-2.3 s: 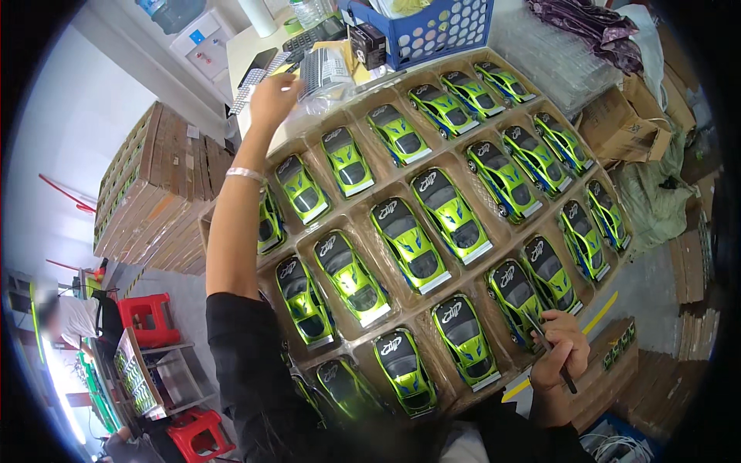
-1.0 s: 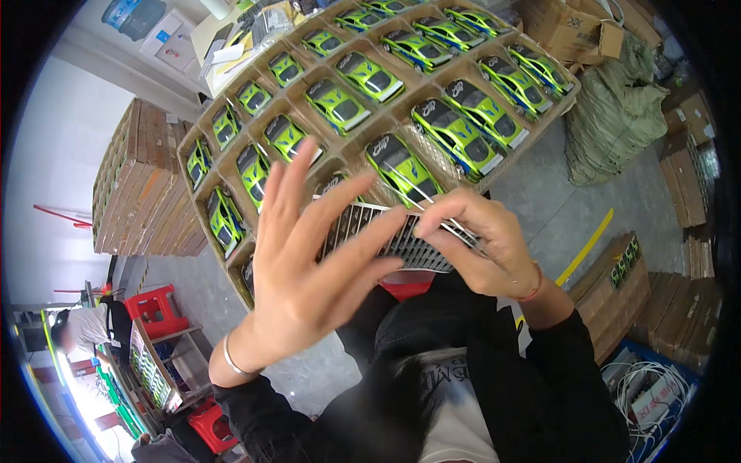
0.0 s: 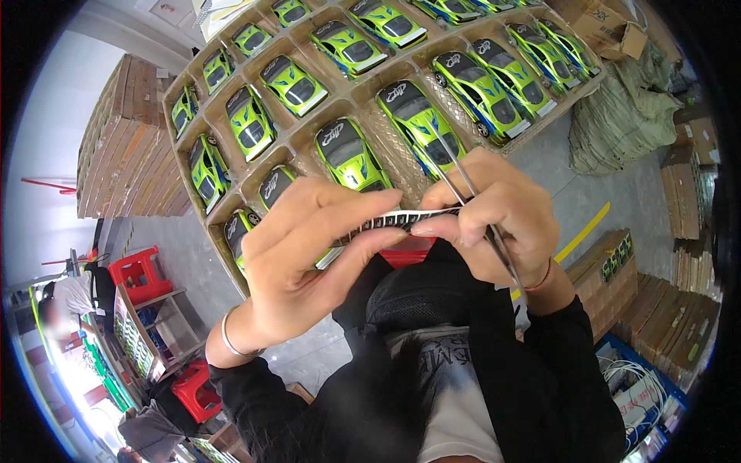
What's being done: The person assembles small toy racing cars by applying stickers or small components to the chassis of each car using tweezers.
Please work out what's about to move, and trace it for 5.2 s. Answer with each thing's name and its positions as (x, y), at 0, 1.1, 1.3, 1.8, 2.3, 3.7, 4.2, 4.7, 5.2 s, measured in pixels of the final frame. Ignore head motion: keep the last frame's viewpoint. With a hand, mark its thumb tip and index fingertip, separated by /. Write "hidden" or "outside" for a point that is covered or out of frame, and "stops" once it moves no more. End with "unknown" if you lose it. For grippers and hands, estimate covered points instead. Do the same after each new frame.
metal tweezers: (479, 215) (469, 220) (466, 223) (458, 231) (493, 211) (498, 222) (494, 222) (495, 226) (501, 217)
sheet of small black stickers: (394, 222) (382, 247) (381, 251) (393, 239) (395, 253) (413, 244) (421, 249) (420, 259) (427, 251)
left hand: (382, 234)/(385, 198) (350, 260)/(343, 236) (349, 260)/(340, 247) (377, 259)/(380, 223) (370, 269)/(368, 252) (390, 255)/(393, 239) (396, 259)/(406, 246) (410, 261)/(418, 241) (397, 250)/(413, 234)
right hand: (422, 231)/(474, 236) (411, 234)/(457, 235) (409, 241)/(453, 242) (398, 244)/(434, 237) (436, 243)/(476, 226) (440, 240)/(476, 237) (436, 245)/(476, 255) (446, 244)/(483, 256) (450, 233)/(484, 240)

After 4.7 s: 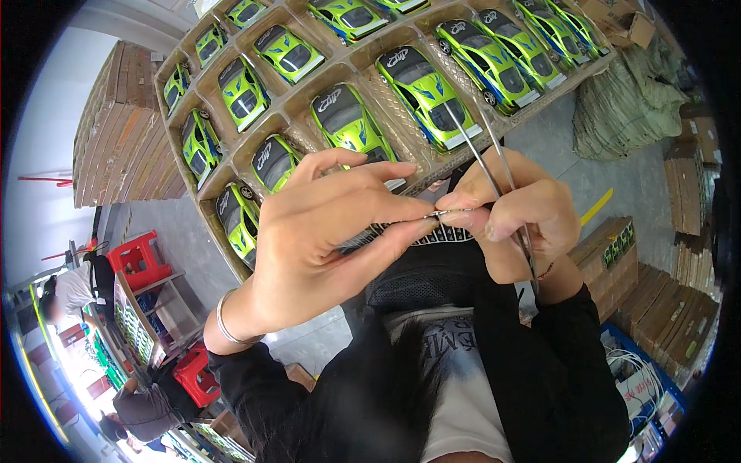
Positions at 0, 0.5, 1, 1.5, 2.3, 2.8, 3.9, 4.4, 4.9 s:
metal tweezers: (507, 194) (513, 184) (498, 179) (491, 182) (473, 209) (563, 108) (512, 63) (557, 55) (604, 92)
sheet of small black stickers: (424, 229) (434, 220) (404, 208) (395, 211) (392, 213) (447, 148) (444, 153) (453, 156) (445, 169)
green toy racing car: (486, 64) (486, 64) (486, 64) (486, 64) (486, 64) (486, 64) (486, 64) (486, 64) (504, 59)
left hand: (412, 232)/(422, 210) (398, 220)/(417, 201) (376, 219)/(370, 197) (356, 225)/(352, 202) (355, 170)/(360, 151) (425, 68)/(429, 39) (418, 122)/(427, 96) (434, 104)/(450, 82) (499, 92)/(540, 87)
right hand: (453, 214)/(495, 227) (457, 202)/(496, 209) (446, 198)/(484, 196) (443, 196)/(474, 196) (425, 229)/(452, 218) (584, 92)/(531, 66) (466, 33)/(462, 60) (561, 28)/(529, 38) (625, 80)/(594, 74)

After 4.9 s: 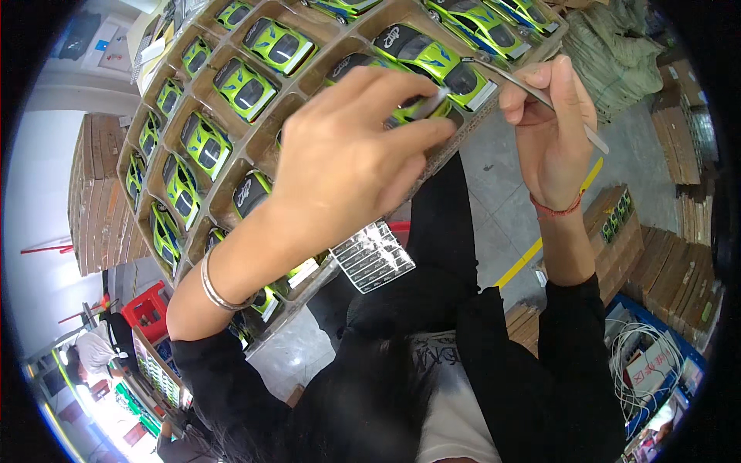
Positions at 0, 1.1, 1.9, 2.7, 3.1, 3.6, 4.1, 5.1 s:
metal tweezers: (542, 101) (479, 89) (476, 89) (482, 85) (506, 57) (419, 97) (402, 108) (490, 55)
sheet of small black stickers: (366, 243) (366, 243) (366, 243) (366, 243) (366, 243) (353, 216) (357, 217) (347, 223)
green toy racing car: (399, 98) (374, 93) (372, 94) (370, 83) (379, 82) (365, 113) stops
left hand: (398, 145)/(448, 124) (373, 131)/(376, 67) (369, 127)/(372, 66) (369, 129)/(380, 93) (375, 126)/(392, 102) (316, 203)/(315, 180) (320, 205)/(315, 187) (337, 178)/(336, 162)
right hand: (571, 74)/(524, 79) (487, 66)/(462, 88) (481, 65)/(456, 85) (484, 62)/(459, 82) (533, 24)/(496, 50) (352, 77)/(368, 116) (337, 93)/(354, 123) (487, 10)/(444, 38)

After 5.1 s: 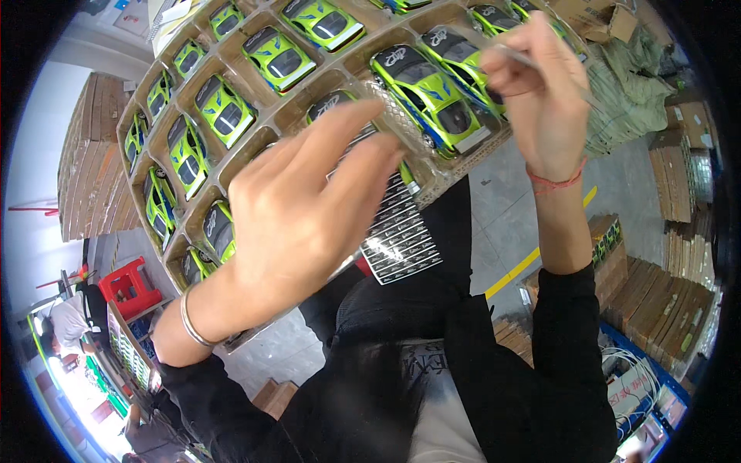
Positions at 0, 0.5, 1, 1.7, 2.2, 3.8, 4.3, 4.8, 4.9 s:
metal tweezers: (542, 72) (607, 99) (600, 102) (614, 110) (514, 158) (536, 237) (534, 233) (538, 244) (538, 244)
green toy racing car: (463, 66) (510, 99) (506, 89) (431, 22) (345, 224) (378, 240) (379, 241) (390, 231) (392, 227)
left hand: (375, 162)/(381, 144) (509, 105)/(531, 94) (496, 107)/(502, 96) outside (344, 256)/(313, 176) (372, 261)/(356, 192) (375, 263)/(355, 195) (383, 273)/(346, 254) (373, 271)/(340, 262)
right hand: (546, 32)/(503, 47) (632, 94)/(606, 85) (629, 98)/(602, 89) (650, 110)/(618, 95) (604, 93)/(542, 140) (618, 170)/(535, 226) (612, 170)/(529, 221) (602, 194)/(526, 226) (594, 193)/(524, 226)

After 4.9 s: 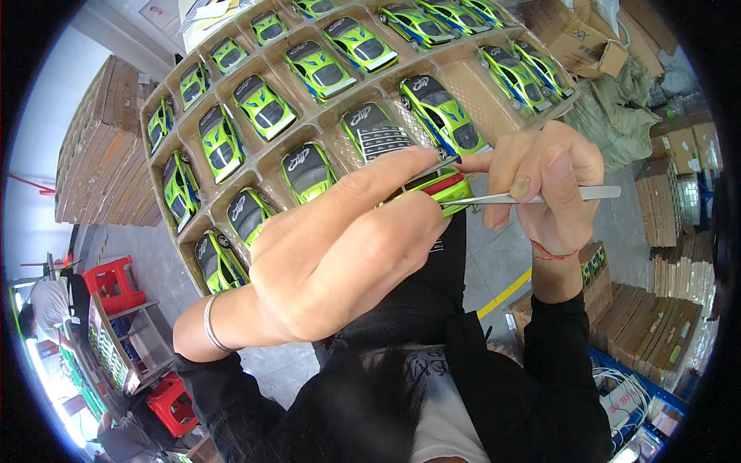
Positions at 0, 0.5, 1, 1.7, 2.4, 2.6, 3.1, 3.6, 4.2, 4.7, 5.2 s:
metal tweezers: (535, 197) (629, 131) (621, 179) (600, 184) (489, 136) (484, 132) (483, 133) (485, 134) (537, 170) stops
green toy racing car: (438, 191) (535, 143) (509, 85) (482, 88) stops
green toy racing car: (513, 79) (513, 79) (513, 79) (519, 73) (373, 125) (363, 131) (349, 140) (351, 141) (411, 171) (420, 173) (419, 175)
left hand: (415, 230)/(413, 199) (496, 178)/(519, 163) (532, 130)/(522, 120) (548, 75)/(547, 59) (381, 136)/(379, 65) (368, 139)/(364, 70) (351, 138)/(341, 76) (350, 139)/(340, 79) (408, 192)/(420, 116) (416, 193)/(434, 128) (415, 194)/(431, 130)
right hand: (564, 159)/(524, 191) (650, 127)/(634, 131) (640, 173)/(627, 174) (624, 165)/(602, 174) (455, 101)/(447, 131) (450, 98)/(442, 130) (450, 99)/(440, 130) (447, 101)/(437, 131) (583, 127)/(536, 162) (573, 130)/(530, 165) (567, 125)/(529, 164)

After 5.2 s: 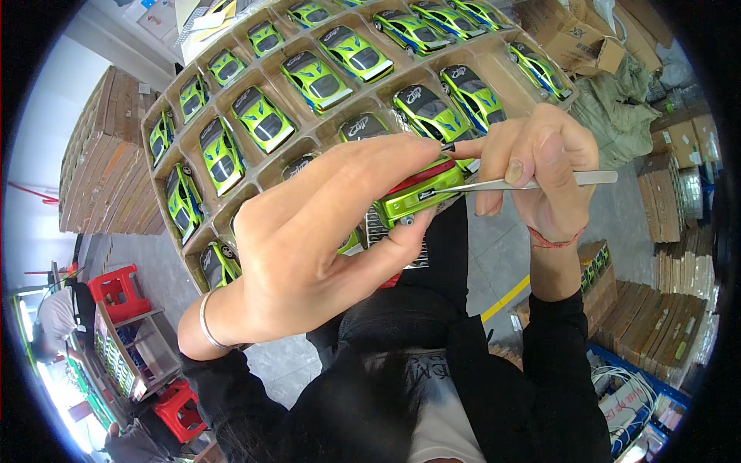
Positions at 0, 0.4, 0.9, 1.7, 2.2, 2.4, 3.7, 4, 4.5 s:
metal tweezers: (528, 183) (528, 182) (614, 121) (625, 192) (607, 191) (576, 197) (485, 154) (529, 152) (517, 187)
green toy racing car: (415, 189) (417, 190) (459, 135) (514, 89) stops
green toy racing car: (540, 71) (540, 71) (540, 71) (548, 84) hidden hidden (371, 135) (379, 152) (410, 183)
left hand: (409, 211)/(422, 148) (414, 211)/(420, 163) (449, 175)/(472, 145) (562, 95)/(566, 88) (570, 69)/(568, 58) (565, 14)/outside (359, 159)/(355, 90) (376, 187)/(363, 100) (395, 207)/(410, 136)
right hand: (559, 138)/(523, 177) (553, 136)/(520, 174) (637, 101)/(613, 113) (642, 188)/(632, 189) (626, 177)/(612, 185) (597, 166)/(572, 184) (449, 119)/(444, 149) (542, 115)/(510, 134) (565, 155)/(519, 177)

